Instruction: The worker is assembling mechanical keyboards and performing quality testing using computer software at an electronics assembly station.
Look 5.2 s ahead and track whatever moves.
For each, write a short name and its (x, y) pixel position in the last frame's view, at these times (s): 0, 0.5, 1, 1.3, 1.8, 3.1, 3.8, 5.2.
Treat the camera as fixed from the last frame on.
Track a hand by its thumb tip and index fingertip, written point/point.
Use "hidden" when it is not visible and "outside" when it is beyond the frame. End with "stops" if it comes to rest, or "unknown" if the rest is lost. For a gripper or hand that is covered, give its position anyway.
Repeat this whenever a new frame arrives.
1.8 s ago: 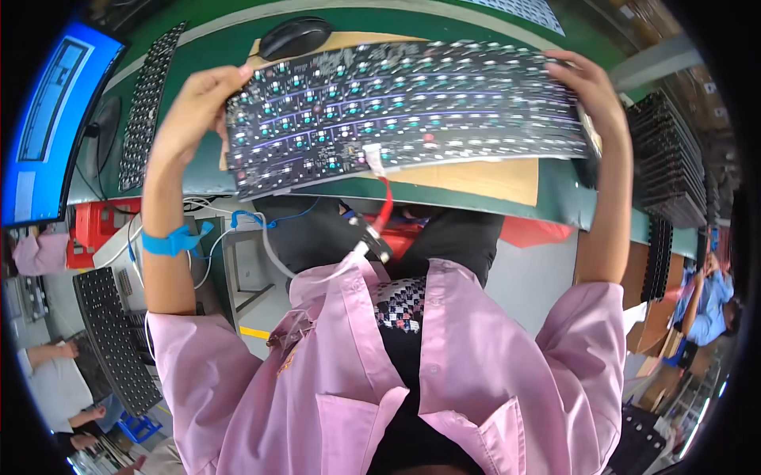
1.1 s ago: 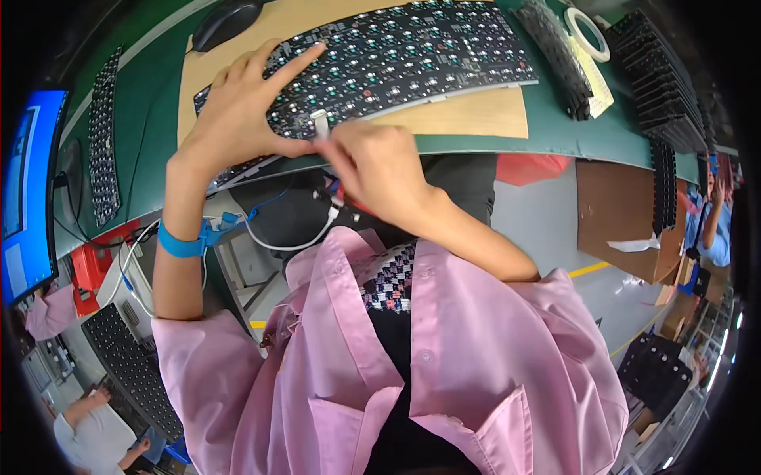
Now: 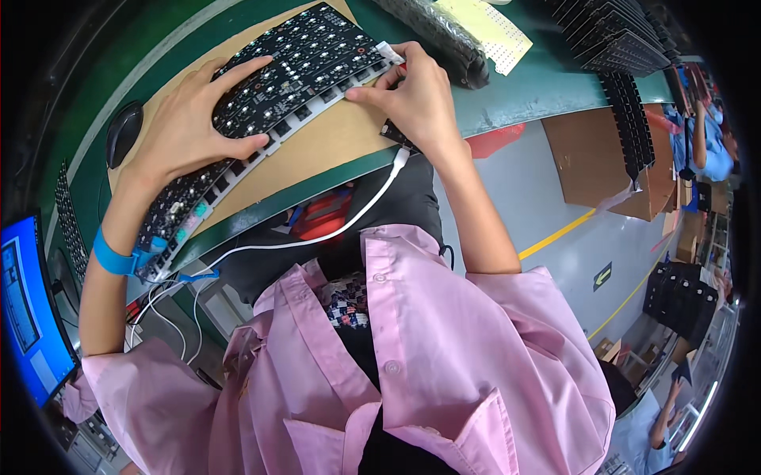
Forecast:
black keyboard circuit board: (268, 101) (84, 63) (518, 46) (618, 85) (621, 68) hidden hidden hidden
black keyboard circuit board: hidden hidden hidden hidden hidden hidden (174, 413) (208, 212)
white test cable with red ribbon connector: (398, 119) (402, 119) (485, 185) (525, 160) (483, 193) (465, 191) (283, 266) hidden
left hand: (258, 139)/(263, 61) (85, 110)/(119, 9) unknown
right hand: (352, 95)/(384, 56) (380, 68)/(400, 52) (491, 159)/(505, 126) (574, 131)/(569, 117) (516, 168)/(509, 159) (486, 173)/(486, 170) (256, 275)/(275, 255) (440, 55)/(440, 38)

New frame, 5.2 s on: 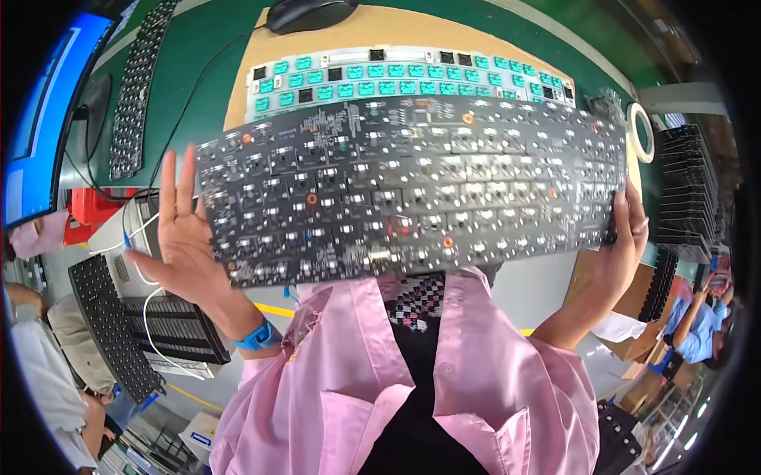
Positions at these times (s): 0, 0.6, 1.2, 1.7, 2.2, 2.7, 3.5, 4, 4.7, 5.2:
black keyboard circuit board: (422, 184) (427, 132) (424, 127) (426, 118) (426, 116) (439, 121) (451, 133) (467, 139) (443, 133) (447, 116)
white test cable with red ribbon connector: hidden (574, 216) (577, 218) (578, 207) (578, 204) (584, 214) (581, 225) (583, 229) (586, 245) (494, 244)
left hand: (143, 239)/(163, 145) (327, 138)/(309, 56) (335, 184)/(373, 86) (336, 170)/(377, 80) (334, 167)/(369, 75) (343, 167)/(378, 81) (372, 177)/(410, 77) (396, 187)/(474, 103) (420, 214)/(477, 105) (433, 181)/(469, 92)
right hand: (614, 195)/(613, 176) (571, 149)/(595, 145) (575, 152)/(594, 149) (575, 142)/(594, 141) (572, 140)/(589, 138) (578, 150)/(594, 148) (582, 164)/(596, 161) (580, 174)/(595, 169) (628, 212)/(622, 200) (498, 178)/(498, 164)

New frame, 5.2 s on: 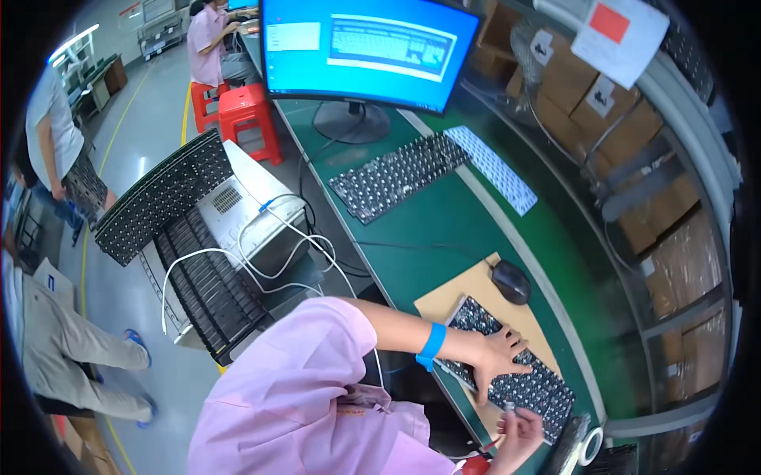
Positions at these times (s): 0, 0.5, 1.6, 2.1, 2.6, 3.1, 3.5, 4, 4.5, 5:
black keyboard circuit board: (509, 370) (508, 364) (503, 379) (506, 380) (488, 373) (489, 387) (505, 349) hidden hidden hidden
keyboard plate with teal and red switches: hidden hidden hidden hidden hidden (484, 391) (517, 333) (491, 349) (495, 348) (488, 341)
white test cable with red ribbon connector: (491, 444) (475, 427) (470, 421) (467, 425) (520, 305) stops
plastic-wrapped dark block: (568, 445) (568, 445) (568, 445) (568, 445) (568, 445) (568, 445) (568, 445) (568, 445) (568, 445) (548, 365)
left hand: (474, 398)/(528, 366) (472, 392)/(520, 359) (466, 380)/(522, 371) (477, 389)/(522, 368) (462, 323)/(491, 285) (418, 321)/(441, 280) (445, 261)/(455, 255) (426, 274)/(435, 265) (440, 290)/(441, 272) (439, 300)/(454, 274)
right hand: (514, 414)/(518, 408) (495, 407)/(503, 399) (484, 403)/(488, 413) (483, 403)/(492, 411) (559, 417)/(570, 419) (576, 439)/(587, 437) (585, 412)/(595, 404) (580, 438)/(594, 431) (560, 445)/(572, 432) (541, 383)/(549, 371)

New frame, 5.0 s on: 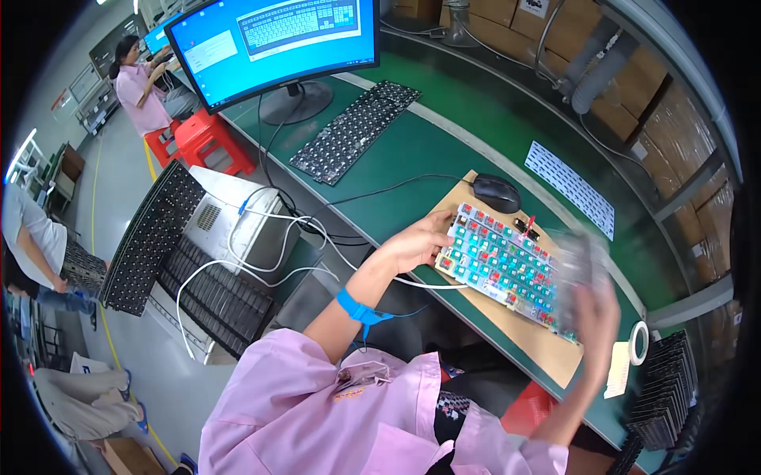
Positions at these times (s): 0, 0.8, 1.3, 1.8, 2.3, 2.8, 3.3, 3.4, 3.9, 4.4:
keyboard plate with teal and red switches: (511, 271) (518, 286) (522, 276) (522, 276) (525, 273) (521, 281) (517, 275) stops
plastic-wrapped dark block: (579, 279) (495, 247) (611, 324) (599, 334) (602, 333) (475, 221) (593, 299) (589, 268) (497, 227) (602, 308)
left hand: (449, 244)/(456, 214) (448, 251)/(449, 212) (495, 329)/(516, 298) unknown
right hand: (577, 300)/(582, 285) (522, 267)/(526, 236) (603, 339)/(612, 335) (597, 346)/(602, 341) (600, 342)/(607, 338) (507, 242)/(504, 215) (605, 313)/(608, 297) (597, 287)/(600, 268) (522, 244)/(513, 224) (606, 325)/(611, 307)

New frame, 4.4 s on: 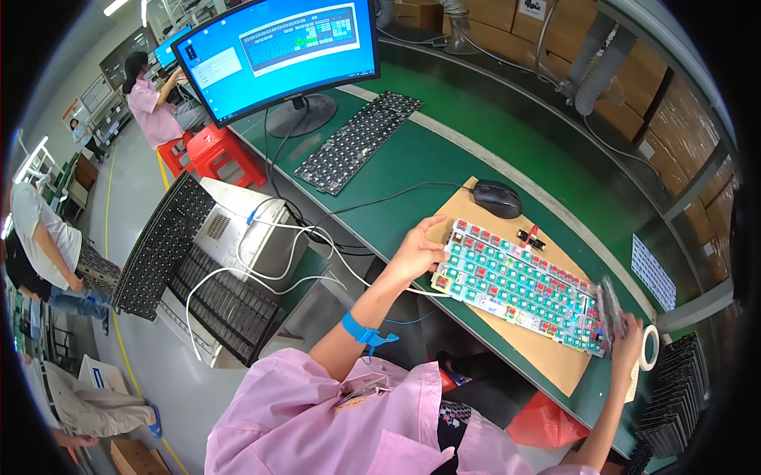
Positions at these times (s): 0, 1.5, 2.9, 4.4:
keyboard plate with teal and red switches: (521, 285) (519, 283) (522, 286) (540, 283)
plastic-wrapped dark block: (609, 315) (573, 330) hidden (627, 320)
left hand: (444, 257)/(443, 219) (444, 255)/(442, 219) (496, 347)/(510, 300) (520, 253)/(504, 233)
right hand: (615, 332)/(620, 313) (577, 351)/(585, 335) unknown

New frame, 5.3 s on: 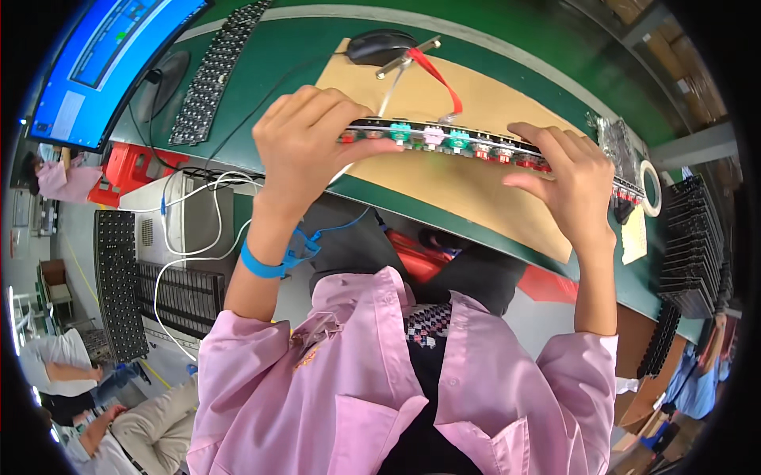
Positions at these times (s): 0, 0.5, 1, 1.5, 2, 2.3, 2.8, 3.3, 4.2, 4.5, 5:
black keyboard circuit board: (470, 129) (470, 143) (461, 122) hidden hidden hidden (449, 192) (469, 110) (478, 161) (488, 157) (480, 151)
keyboard plate with teal and red switches: (470, 142) (469, 154) (464, 134) (466, 169) (458, 171) (459, 166) (472, 166) (420, 36) (480, 196) stops
white test cable with red ribbon connector: (434, 74) (434, 74) (434, 74) (434, 74) (434, 74) (434, 74) (434, 74) (434, 74) (434, 247) (582, 249) (579, 269)
left hand: (390, 143)/(365, 111) (388, 149)/(365, 125) (418, 140)/(388, 106) (437, 86)/(384, 87) (418, 105)/(384, 109) (407, 115)/(390, 114) (349, 148)/(353, 60) (351, 55)/(351, 52) (407, 189)/(460, 132) (437, 180)/(486, 127) (523, 212)/(556, 166)
right hand: (506, 164)/(524, 136) (478, 165)/(497, 129) (464, 151)/(481, 122) (517, 112)/(545, 117) (499, 122)/(518, 127) (498, 134)/(509, 132) (512, 144)/(516, 163) (630, 195)/(607, 154) (424, 215)/(437, 221) (604, 236)/(597, 226) (569, 225)/(598, 198)

